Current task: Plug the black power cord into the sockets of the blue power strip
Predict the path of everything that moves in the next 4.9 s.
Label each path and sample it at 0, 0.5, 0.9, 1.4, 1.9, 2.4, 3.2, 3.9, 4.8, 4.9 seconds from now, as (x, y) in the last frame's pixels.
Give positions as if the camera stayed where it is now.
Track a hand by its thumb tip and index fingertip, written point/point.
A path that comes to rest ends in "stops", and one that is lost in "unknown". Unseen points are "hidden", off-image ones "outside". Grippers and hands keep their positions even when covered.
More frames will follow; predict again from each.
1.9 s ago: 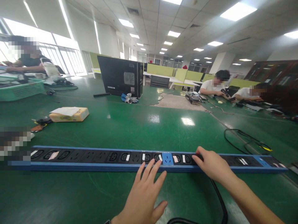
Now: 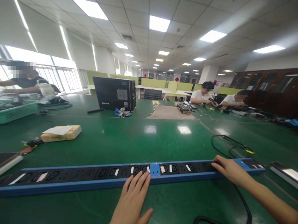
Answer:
black power cord with plug: (217, 164) (245, 159) (241, 164) (240, 164) (206, 162) (163, 161) (157, 166) (156, 166) (132, 171) (130, 172)
left hand: (147, 208)/(153, 177) (146, 203)/(153, 176) (145, 202)/(153, 176) (144, 204)/(152, 176) (141, 197)/(153, 177) (141, 194)/(152, 178) (151, 210)/(153, 197) (154, 211)/(153, 198) (145, 214)/outside (146, 220)/outside
right hand: (213, 163)/(214, 165) (242, 156)/(240, 156) (238, 162)/(235, 159) (236, 164)/(233, 161) unknown

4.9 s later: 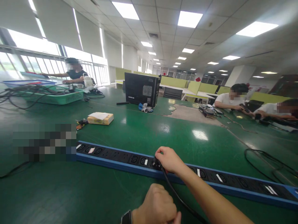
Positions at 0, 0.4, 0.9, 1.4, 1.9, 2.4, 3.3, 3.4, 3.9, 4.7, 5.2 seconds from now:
black power cord with plug: (158, 163) (151, 167) (149, 164) (131, 165) (118, 152) (102, 151) (103, 150) (99, 149) (104, 150) (129, 132) (235, 194)
left hand: (177, 213)/(167, 223) (177, 213)/outside (149, 169)/(147, 171) (138, 157)/(138, 163) (125, 151)/(122, 152) (103, 149)/(101, 148) (108, 147)/(100, 152) (107, 147)/(99, 152) (109, 150)/(101, 154) (131, 132)/(123, 128) (227, 222)/(236, 208)
right hand: (158, 155)/(156, 158) (152, 156)/(153, 157) (153, 154)/(153, 154) (150, 160)/(144, 156) (175, 182)/(172, 179) (172, 180)/(170, 171) (171, 182)/(169, 172) (171, 182)/(170, 173) (172, 181)/(170, 175) (171, 182)/(171, 166) (237, 201)/(227, 197)

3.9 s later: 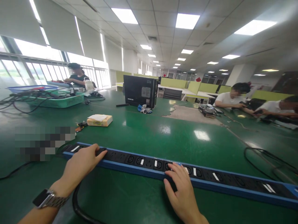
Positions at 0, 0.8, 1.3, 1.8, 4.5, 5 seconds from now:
black power cord with plug: (101, 151) (122, 132) (229, 192) outside (258, 183) (255, 182)
left hand: (106, 151)/(98, 155) (124, 132)/(117, 129) (220, 221)/(229, 207) outside unknown
right hand: (167, 181)/(165, 174) (165, 181)/(165, 165) (229, 199)/(221, 196) outside/(291, 171) (254, 177)/(259, 190) (249, 176)/(258, 190)

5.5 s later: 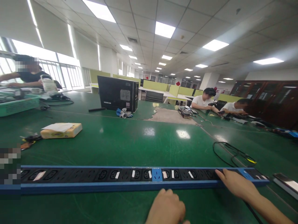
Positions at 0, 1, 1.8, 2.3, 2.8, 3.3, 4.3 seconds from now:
black power cord with plug: (220, 174) (217, 171) (192, 174) (187, 173) (188, 173) (256, 173) (244, 171)
left hand: (184, 221)/(177, 214) (181, 210)/(176, 210) (181, 209)/(176, 209) (181, 210)/(175, 209) (181, 209)/(175, 209) (179, 206)/(175, 209) (179, 207)/(175, 209)
right hand: (218, 172)/(222, 180) (216, 166)/(221, 179) (187, 167)/(197, 182) (184, 168)/(193, 180) (186, 166)/(195, 181) (254, 169)/(258, 183) (241, 168)/(244, 172)

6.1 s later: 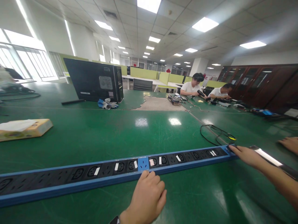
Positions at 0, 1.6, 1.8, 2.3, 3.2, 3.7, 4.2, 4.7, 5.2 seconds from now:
black power cord with plug: (232, 148) (220, 141) (192, 153) (176, 159) (174, 160) (171, 149) (160, 156) (146, 164) (146, 164)
left hand: (166, 192)/(162, 196) (167, 193)/(162, 196) (167, 194)/(162, 196) (168, 194)/(162, 196) (167, 194)/(161, 192) (166, 195)/(161, 193) (167, 195)/(162, 195) (162, 199)/(159, 198) (161, 195)/(156, 197)
right hand: (231, 146)/(233, 151) (221, 139)/(229, 149) (189, 148)/(201, 163) (174, 154)/(186, 162) (172, 155)/(181, 166) (169, 145)/(176, 158) (158, 151)/(166, 165) (145, 156)/(152, 172) (145, 157)/(152, 173)

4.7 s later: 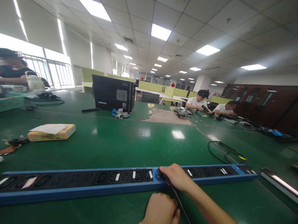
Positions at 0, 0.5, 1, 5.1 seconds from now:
black power cord with plug: (162, 174) (162, 173) (162, 173) (118, 176)
left hand: (177, 214)/(172, 212) (174, 209)/(169, 211) (179, 215)/(173, 216) (124, 176)/(119, 172)

